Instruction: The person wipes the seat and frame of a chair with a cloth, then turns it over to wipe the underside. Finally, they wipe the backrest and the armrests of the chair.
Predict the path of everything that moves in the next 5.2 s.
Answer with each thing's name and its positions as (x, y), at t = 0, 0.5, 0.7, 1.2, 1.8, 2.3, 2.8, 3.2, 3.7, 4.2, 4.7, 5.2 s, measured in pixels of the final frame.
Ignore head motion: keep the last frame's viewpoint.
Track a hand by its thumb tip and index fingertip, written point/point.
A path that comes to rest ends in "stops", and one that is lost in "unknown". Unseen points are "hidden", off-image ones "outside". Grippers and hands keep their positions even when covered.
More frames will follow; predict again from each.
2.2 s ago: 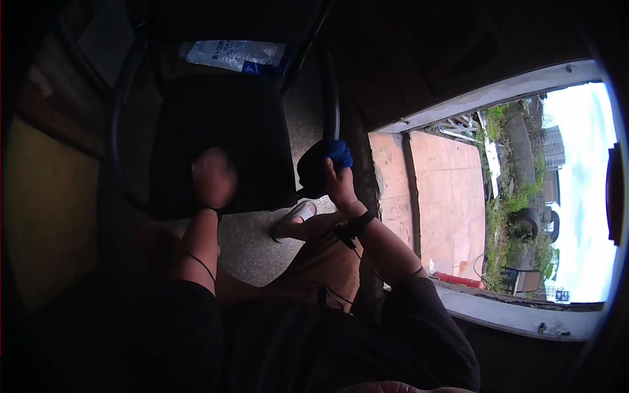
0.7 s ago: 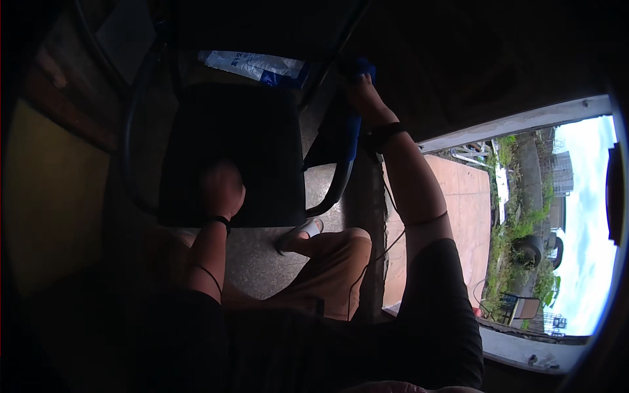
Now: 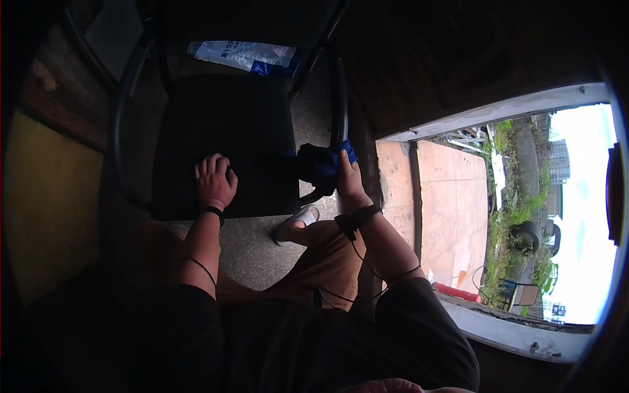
blue cloth: (322, 164) (334, 132) (330, 124) (314, 180) (332, 98) (333, 88) (351, 67) (331, 69) (353, 120) (329, 105) (336, 108) (307, 153)
left hand: (228, 172)/(226, 163) (227, 172)/(223, 164) (230, 171)/(227, 162) (229, 169)/(226, 161) (227, 173)/(224, 164) (230, 172)/(227, 164) (229, 172)/(226, 164) (230, 174)/(226, 166) (227, 172)/(224, 163) (228, 171)/(225, 163) (230, 166)/(226, 160) (225, 190)/(225, 170)
right hand: (343, 146)/(328, 152) (341, 77)/(332, 90) (334, 61)/(330, 75) (339, 167)/(325, 174) (366, 39)/(352, 50) (327, 61)/(325, 56) (375, 24)/(360, 29) (348, 52)/(329, 61) (386, 101)/(363, 99) (311, 143)/(320, 130) (309, 157)/(314, 140) (267, 196)/(270, 186)

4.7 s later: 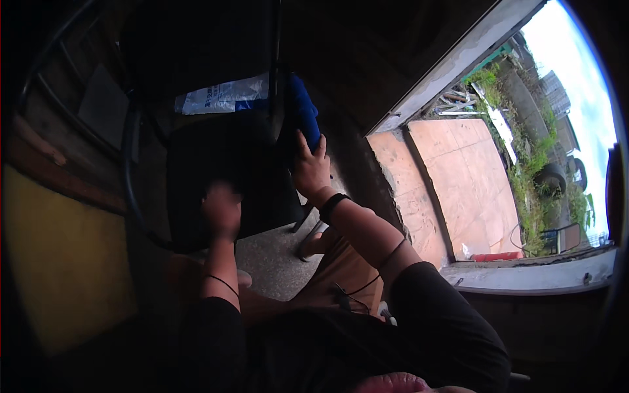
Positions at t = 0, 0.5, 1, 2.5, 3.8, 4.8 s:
blue cloth: (300, 116) (291, 164) (275, 214) (272, 153) (263, 131) (239, 113)
left hand: (229, 197)/(224, 192) (231, 219)/(227, 202) (241, 222)/(239, 203) (230, 213)/(222, 193) stops
right hand: (291, 166)/(292, 149) (267, 212)/(268, 203) (278, 210)/(268, 217) (278, 163)/(282, 162) (262, 143)/(267, 141) (243, 126)/(243, 116)

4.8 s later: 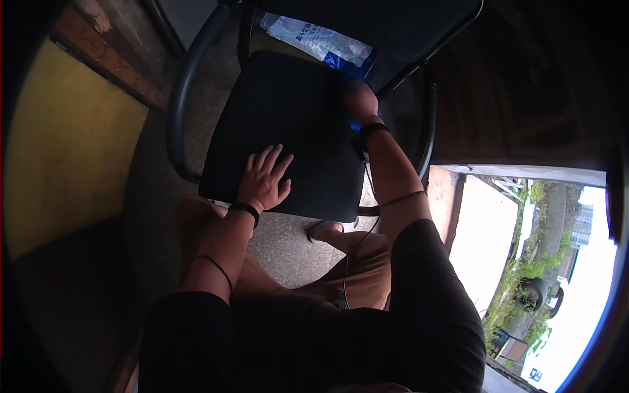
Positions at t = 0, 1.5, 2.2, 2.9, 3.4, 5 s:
blue cloth: (348, 79) (316, 187) (325, 73) (345, 131) (325, 68) (288, 134)
right hand: (345, 94)/(349, 83) (324, 184)/(318, 173) (329, 90)/(334, 78) (362, 126)/(368, 118) (324, 79)/(334, 70) (286, 158)/(290, 139)

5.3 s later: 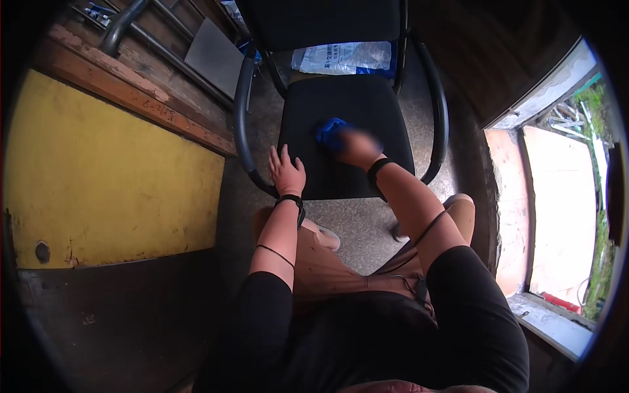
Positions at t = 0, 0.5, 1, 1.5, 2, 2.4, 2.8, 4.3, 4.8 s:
blue cloth: (332, 133) (344, 80) (312, 134) (344, 100) (303, 90) (352, 190) (337, 64) (291, 106) (287, 125)
right hand: (337, 153)/(339, 134) (343, 79)/(349, 68) (324, 153)/(319, 141) (346, 96)/(350, 91) (305, 106)/(311, 99) (359, 187)/(353, 179) (322, 67)/(334, 64) (301, 117)/(299, 105) (297, 137)/(295, 125)

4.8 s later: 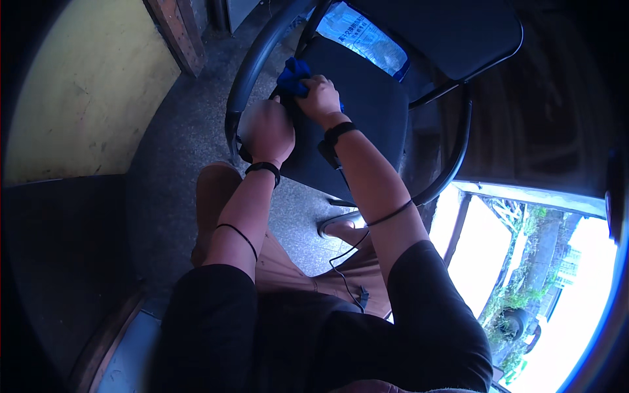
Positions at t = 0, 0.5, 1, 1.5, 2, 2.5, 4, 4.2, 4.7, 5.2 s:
blue cloth: (293, 78) (287, 116) (333, 125) (288, 130) (312, 154) (261, 155) (314, 166) (287, 193) (348, 151) (350, 153)
left hand: (286, 119)/(275, 97) (279, 120)/(288, 109) (266, 53)/(242, 43) (264, 52)/(240, 43) (267, 52)/(244, 42) (271, 52)/(246, 42) stops
right hand: (297, 97)/(301, 82) (291, 140)/(287, 133) (331, 139)/(344, 128) (293, 146)/(302, 133) (331, 169)/(334, 154) (258, 187)/(260, 171) (317, 188)/(321, 169) (301, 192)/(300, 171) (331, 165)/(339, 156) (377, 151)/(374, 145)

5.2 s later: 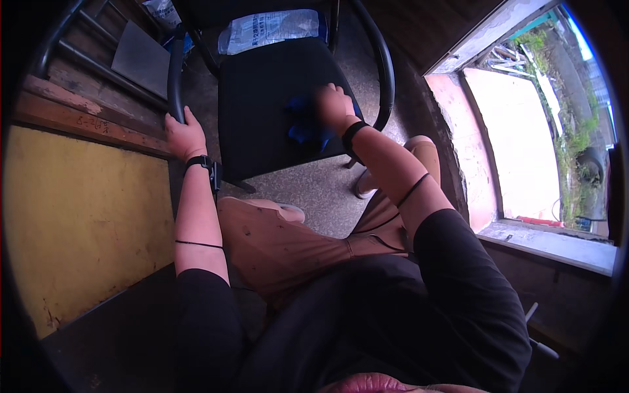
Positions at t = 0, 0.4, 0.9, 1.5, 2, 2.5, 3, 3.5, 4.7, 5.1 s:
blue cloth: (307, 120) (346, 97) (237, 133) (334, 76) (232, 118) (335, 94) (341, 109) (379, 53) (377, 134) (359, 136)
black chair with armrests: (281, 86) (281, 86) (281, 86) (281, 86) (281, 86) (281, 86) (281, 86) (289, 87) (283, 97) (288, 102)
left hand: (186, 106)/(169, 114) (189, 105)/(173, 112) (184, 107)/(168, 115) (185, 108)/(169, 115) (185, 112)/(169, 120) (184, 109)/(169, 115) (183, 121)/(165, 121) (206, 144)/(168, 133) (173, 139)/(156, 126) (340, 140)/(331, 122)
right hand: (324, 101)/(321, 99) (358, 105)/(363, 105) (226, 147)/(220, 135) (345, 72)/(348, 72) (254, 112)/(249, 109) (328, 110)/(334, 108) (344, 129)/(341, 124) (374, 71)/(390, 54) (363, 147)/(381, 127) (373, 146)/(375, 127)

